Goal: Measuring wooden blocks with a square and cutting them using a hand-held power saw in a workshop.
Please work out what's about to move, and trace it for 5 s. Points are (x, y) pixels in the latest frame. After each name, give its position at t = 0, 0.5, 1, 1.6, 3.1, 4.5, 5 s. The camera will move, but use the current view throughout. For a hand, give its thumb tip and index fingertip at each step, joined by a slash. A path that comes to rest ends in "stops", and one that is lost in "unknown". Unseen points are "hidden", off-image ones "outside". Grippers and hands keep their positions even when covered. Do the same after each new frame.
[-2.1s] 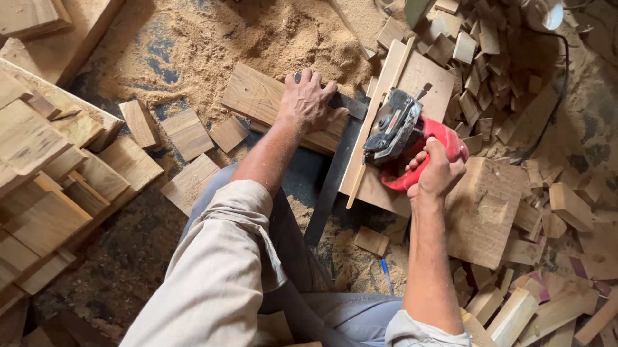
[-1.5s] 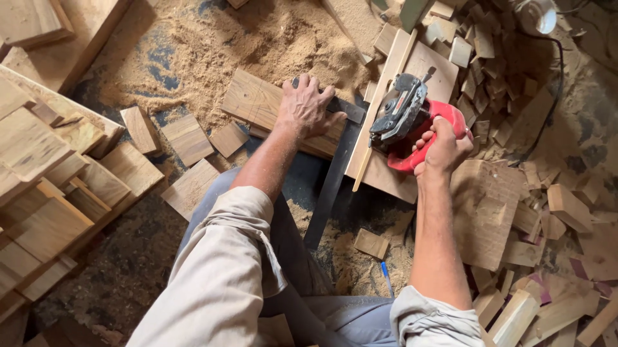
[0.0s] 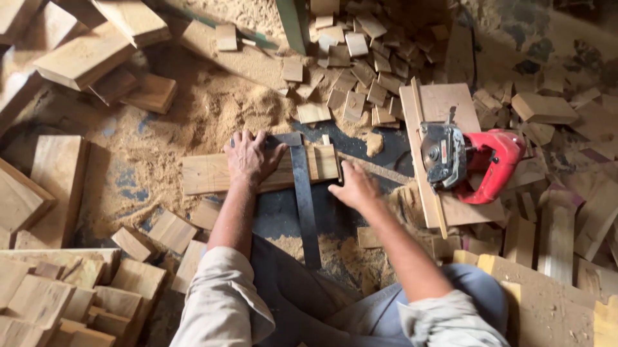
red power saw with wooden base plate: (460, 158) (460, 158) (460, 158) (460, 158) (460, 158) (392, 187) (347, 199)
black metal try square: (303, 196) (304, 195) (304, 183) (350, 157) (309, 186) (301, 199) (302, 202)
wooden plank with pale notched ends: (259, 170) (260, 168) (254, 168) (249, 158) (264, 170) (255, 172) (250, 174)
small thin wooden offcut: (326, 162) (436, 50) hidden hidden hidden hidden hidden
left hand: (285, 146)/(264, 135) (288, 147)/(267, 133) (268, 147)/(251, 130) (275, 163)/(246, 137) (286, 145)/(275, 128) (284, 150)/(263, 138) (286, 152)/(263, 138)
right hand: (332, 187)/(346, 156) (347, 163)/(353, 155) (297, 212)/(301, 215) (332, 189)/(338, 189) (308, 224)/(319, 225) (415, 184)/(418, 174) (364, 205)/(364, 200)

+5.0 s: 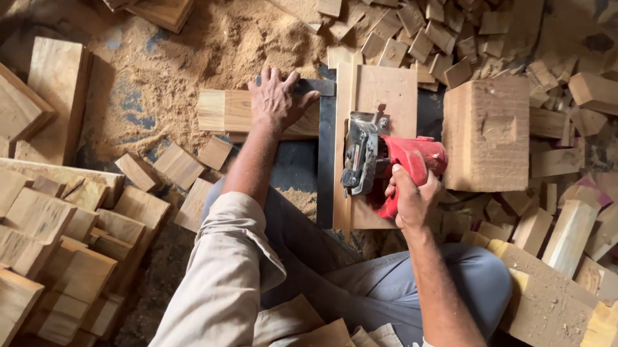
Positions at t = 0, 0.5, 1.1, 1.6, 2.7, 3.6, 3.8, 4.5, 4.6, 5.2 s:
red power saw with wooden base plate: (380, 157) (379, 153) (380, 150) (379, 148) (374, 140) (373, 122) (374, 115) (371, 92) (371, 76) (498, 147)
wooden plank with pale notched ends: (275, 113) (271, 111) (270, 110) (269, 111) (264, 113) (259, 113) (260, 112) (259, 111) (261, 110) (262, 107)
right hand: (397, 166)/(398, 161) (397, 164)/(395, 162) (398, 161)/(397, 157) (397, 159)/(397, 154) (394, 147)/(395, 145) (395, 125)/(394, 121) (394, 117)/(394, 111) (393, 86)/(391, 78) (394, 68)/(390, 59) (535, 145)/(539, 134)

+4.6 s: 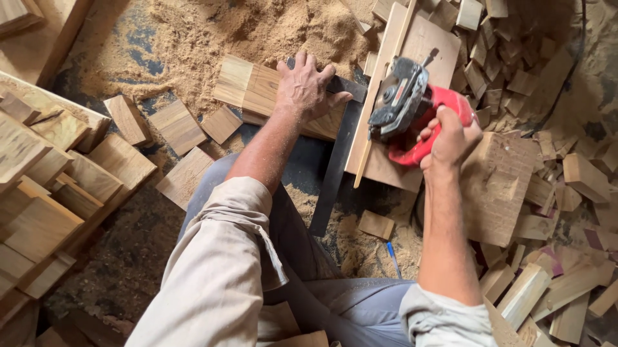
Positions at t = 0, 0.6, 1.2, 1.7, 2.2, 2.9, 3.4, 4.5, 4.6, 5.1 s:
red power saw with wooden base plate: (413, 106) (507, 213) (510, 200) (514, 205) (514, 205) (514, 205) (514, 205) (514, 205) (514, 205) (487, 208)
black metal try square: (338, 158) (335, 158) (337, 153) (338, 156) (341, 159) (413, 144) (429, 157) (342, 163) (338, 162) (333, 167)
wooden plank with pale notched ends: (290, 99) (293, 97) (306, 101) (305, 102) (312, 104) (317, 96) (310, 123) (308, 110) (303, 108) (302, 113)
small thin wooden offcut: hidden (383, 131) (383, 131) (383, 131) (521, 74) hidden hidden hidden hidden hidden
left hand: (350, 97)/(329, 69) (350, 97)/(330, 65) (355, 96)/(331, 67) (353, 99)/(332, 68) (359, 98)/(337, 67) (314, 136)/(343, 82) (321, 113)/(319, 91) (349, 100)/(336, 70) (347, 98)/(332, 67) (346, 104)/(331, 66)
right hand: (444, 108)/(442, 98) (540, 223)/(545, 214) (545, 205)/(551, 198) (417, 169)/(446, 146) (430, 104)/(503, 75) (378, 165)/(379, 170) (391, 185)/(392, 192) (472, 207)/(514, 211) (545, 233)/(579, 240) (517, 214)/(531, 207)

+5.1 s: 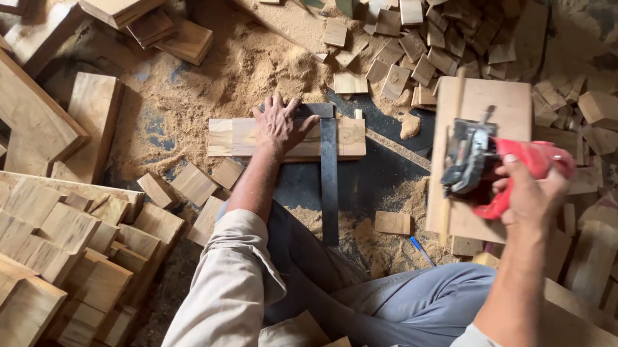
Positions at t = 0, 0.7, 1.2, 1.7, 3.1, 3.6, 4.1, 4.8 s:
red power saw with wooden base plate: (485, 162) (380, 171) (374, 167) (374, 165) (369, 143) (365, 131) (363, 118) (406, 105)
wooden plank with pale notched ends: (287, 138) (282, 136) (278, 133) (277, 134) (269, 134) stops
right hand: (510, 156)/(524, 145) (397, 178)/(397, 178) (395, 173)/(394, 174) (395, 171)/(393, 171) (390, 143)/(390, 142) (387, 129)/(387, 127) (386, 114)/(386, 113) (441, 99)/(442, 90)

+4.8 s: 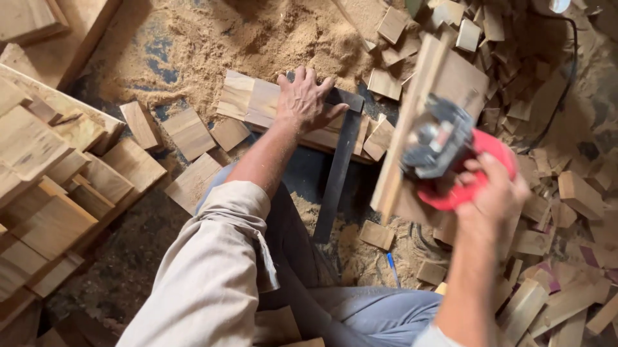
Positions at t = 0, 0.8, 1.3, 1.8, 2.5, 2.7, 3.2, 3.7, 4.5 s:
red power saw with wooden base plate: (450, 147) (532, 222) (519, 235) stops
black metal try square: (339, 169) (342, 171) (342, 174) (349, 171) (383, 129) (436, 125) (449, 141) (430, 129) (360, 158)
wooden plank with pale notched ends: (293, 113) (313, 122) (312, 123) (320, 122) (306, 95) (303, 108) (10, 24) outside outside
small thin wooden offcut: (380, 139) (380, 139) (380, 139) (519, 80) hidden hidden hidden hidden hidden
left hand: (346, 107)/(329, 77) (354, 114)/(338, 88) (354, 114)/(336, 87) (358, 110)/(344, 76) (314, 115)/(325, 78) (312, 114)/(322, 75) (73, 10)/outside outside (222, 89)/(194, 61)
right hand: (487, 156)/(490, 147) (561, 229)/(566, 221) (414, 182)/(444, 152) (458, 115)/(511, 97) (357, 155)/(360, 158) (391, 158)/(391, 164) (409, 161)/(413, 169) (394, 163)/(394, 169) (344, 187)/(347, 187)

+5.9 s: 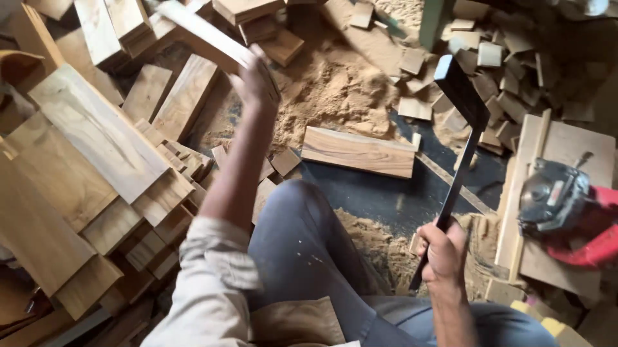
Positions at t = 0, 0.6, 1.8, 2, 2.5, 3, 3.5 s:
black metal try square: (459, 181) (494, 195) (463, 177) (444, 175) (419, 186) (410, 183) (434, 200)
long brown wooden plank: (214, 40) (364, 121) (363, 144) (355, 138) (351, 147) stops
short thick wooden plank: (185, 96) (185, 96) (185, 96) (185, 96) (198, 76) (228, 67) (246, 66)
left hand: (256, 47)/(250, 48) (354, 185)/(343, 151) (354, 165)/(370, 122) (350, 150)/(354, 113) (221, 105)/(173, 86) (231, 84)/(217, 55) (254, 73)/(255, 48)
right hand: (423, 226)/(433, 229) (449, 231)/(459, 234) (428, 224)/(437, 222) (414, 222)/(423, 220) (400, 231)/(404, 229) (391, 225)/(395, 221) (407, 236)/(411, 230)

